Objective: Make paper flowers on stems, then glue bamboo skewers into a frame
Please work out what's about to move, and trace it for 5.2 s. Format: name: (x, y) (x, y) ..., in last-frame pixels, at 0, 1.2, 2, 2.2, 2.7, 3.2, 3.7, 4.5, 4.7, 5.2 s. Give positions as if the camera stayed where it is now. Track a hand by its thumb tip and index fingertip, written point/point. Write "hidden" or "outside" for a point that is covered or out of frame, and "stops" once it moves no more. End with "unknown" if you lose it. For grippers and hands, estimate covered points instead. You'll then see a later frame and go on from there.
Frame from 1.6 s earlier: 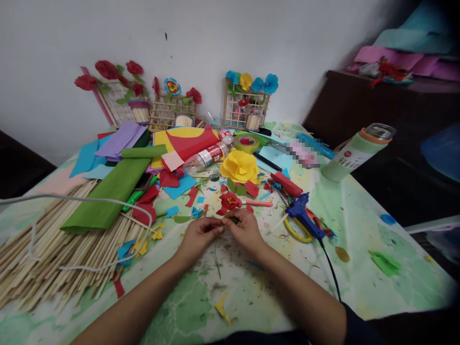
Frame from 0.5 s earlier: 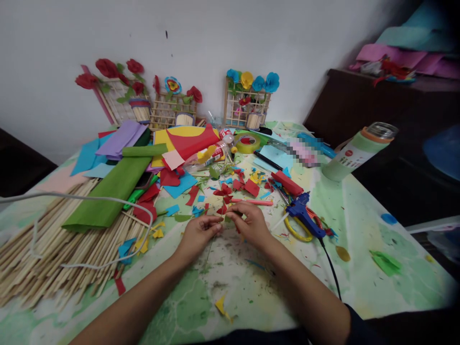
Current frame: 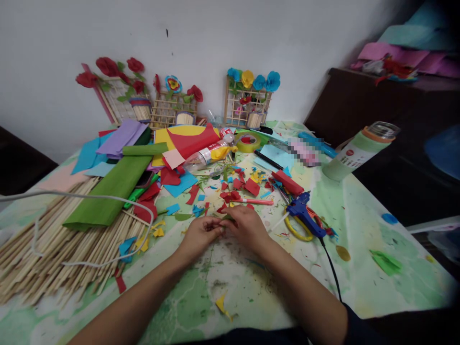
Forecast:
paper flower stem with yellow and red blooms and green leaves: (226, 195) (180, 185) (219, 192) (226, 195) stops
left hand: (226, 230)/(227, 226) (205, 216)/(201, 212) (225, 226)/(221, 222) (228, 230)/(225, 215) (229, 231)/(225, 227) (229, 229)/(224, 226) (228, 231)/(226, 219) stops
right hand: (224, 221)/(220, 213) (186, 211)/(188, 213) (233, 219)/(232, 224) (235, 227)/(228, 230) (235, 213)/(235, 227) (236, 219)/(233, 213) (236, 221)/(233, 219) (238, 223)/(233, 216) (237, 217)/(233, 220) (234, 220)/(230, 221)

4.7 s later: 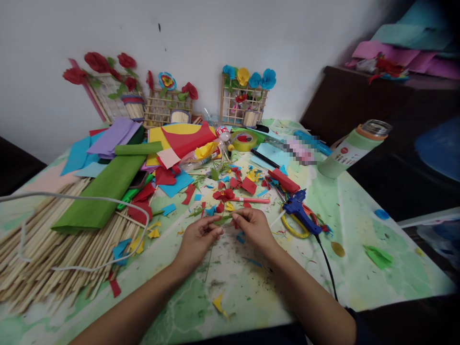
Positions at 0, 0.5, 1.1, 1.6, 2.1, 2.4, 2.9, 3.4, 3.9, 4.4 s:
paper flower stem with yellow and red blooms and green leaves: (221, 195) (222, 195) (227, 196) (229, 198) (229, 197) (229, 198) (231, 197) (222, 193) stops
left hand: (222, 229)/(221, 217) (223, 229)/(222, 217) (225, 232)/(226, 219) (228, 234)/(227, 229) (227, 235)/(229, 232) (227, 234)/(229, 232) (225, 231)/(225, 228) (223, 228)/(222, 216) stops
right hand: (233, 216)/(230, 219) (230, 219)/(227, 220) (232, 222)/(226, 219) (227, 223)/(228, 227) (229, 222)/(229, 227) (229, 221)/(230, 228) (230, 219)/(229, 226) (238, 211)/(237, 211) (231, 218)/(232, 216) (225, 224)/(226, 222)

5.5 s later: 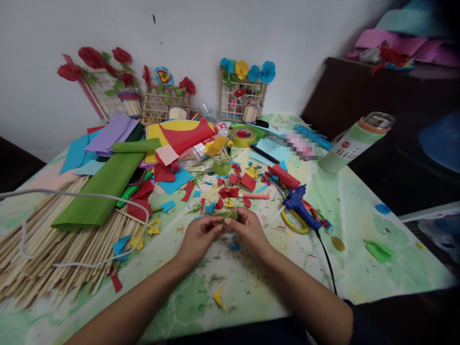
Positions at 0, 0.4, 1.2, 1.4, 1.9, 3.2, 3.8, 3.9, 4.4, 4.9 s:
paper flower stem with yellow and red blooms and green leaves: (226, 192) (226, 191) (219, 193) (217, 203) (213, 200) stops
blue hot glue gun: (298, 202) (298, 202) (298, 202) (298, 202) (299, 203) (330, 209) stops
scissors with yellow and red handles: (289, 208) (289, 208) (289, 208) (289, 208) (289, 208) (285, 199) (253, 204) (250, 210) (236, 217) (245, 218)
left hand: (224, 226)/(225, 221) (224, 226)/(225, 217) (211, 212)/(214, 209) (224, 224)/(225, 225) (219, 218)/(217, 218) (219, 221)/(218, 218) (215, 215)/(214, 214) (215, 214)/(213, 214) (227, 230)/(225, 232) (219, 220)/(214, 220)
right hand: (226, 220)/(230, 220) (227, 217)/(227, 217) (230, 217)/(235, 211) (225, 223)/(228, 219) (304, 218)/(315, 204) (300, 217)/(295, 204) (255, 222)/(251, 215) (248, 230)/(252, 208) (229, 237)/(237, 218) (238, 233)/(245, 217)

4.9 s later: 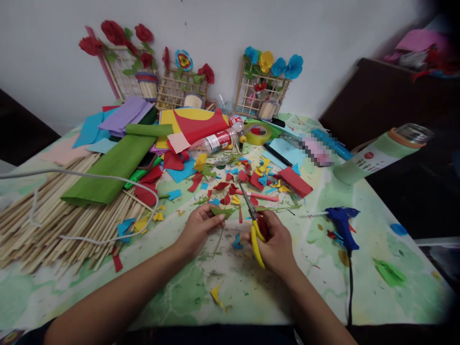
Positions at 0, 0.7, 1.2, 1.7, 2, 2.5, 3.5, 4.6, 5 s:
scissors with yellow and red handles: (254, 218) (245, 229) stops
right hand: (244, 233)/(253, 217) (243, 244)/(248, 220) (243, 243)/(248, 225) (245, 244)/(248, 226) (247, 243)/(248, 228) (245, 244)/(248, 227) (244, 245)/(247, 232) stops

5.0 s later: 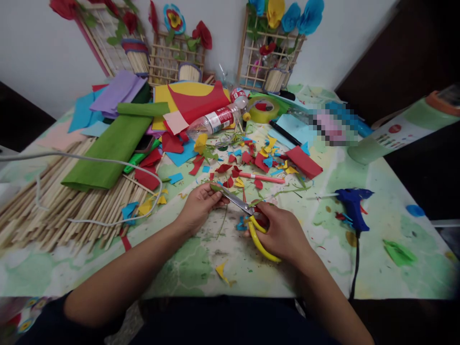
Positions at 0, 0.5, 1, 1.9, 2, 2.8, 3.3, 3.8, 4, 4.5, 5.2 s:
scissors with yellow and red handles: (250, 213) (250, 213) (249, 213) (250, 213) (249, 213) (249, 213) (249, 213) (249, 213) (249, 214) (250, 212) (278, 203)
left hand: (225, 192)/(223, 191) (226, 192)/(222, 191) (225, 190)/(222, 191) (227, 194)/(225, 195) (227, 194)/(225, 195) (226, 195)/(224, 198) (223, 191)/(224, 197) (223, 193)/(223, 199) (224, 193)/(224, 200) (224, 194)/(225, 201) (246, 198)/(244, 191)
right hand: (248, 228)/(253, 213) (247, 228)/(253, 215) (247, 228)/(252, 217) (249, 228)/(254, 217) (249, 228)/(253, 218) (250, 228)/(253, 217) (246, 228)/(251, 217) (250, 229)/(253, 216) (250, 229)/(254, 218) (250, 227)/(253, 216) (269, 215)/(274, 203)

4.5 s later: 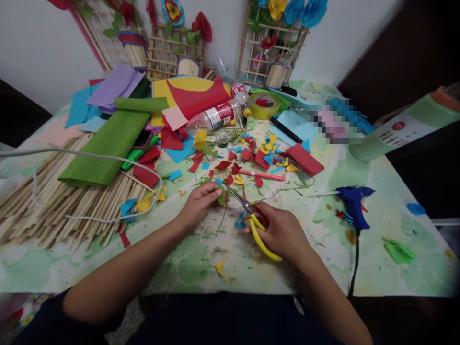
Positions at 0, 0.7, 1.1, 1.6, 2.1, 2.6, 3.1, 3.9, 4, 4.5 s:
paper flower stem with yellow and red blooms and green leaves: (221, 172) (224, 171) (229, 168) (231, 167) (235, 169) (234, 171) (233, 171) (226, 165) stops
scissors with yellow and red handles: (250, 210) (278, 200) (278, 200) (278, 200) (279, 202) (285, 203) (288, 205) (263, 205) stops
left hand: (224, 191)/(225, 198) (245, 195)/(244, 188) (236, 194)/(236, 190) (241, 191)/(239, 191) (257, 201)/(259, 205) (261, 216)/(260, 194) (263, 215)/(259, 206) (244, 179)/(240, 176) (245, 181)/(242, 176) (249, 186)/(246, 182)
right hand: (250, 224)/(252, 214) (269, 212)/(274, 200) (267, 211)/(274, 202) (266, 212)/(274, 202) (269, 215)/(263, 200) (270, 216)/(270, 198) (269, 214)/(273, 196) (257, 214)/(266, 201) (256, 215)/(265, 203) (257, 216)/(265, 205)

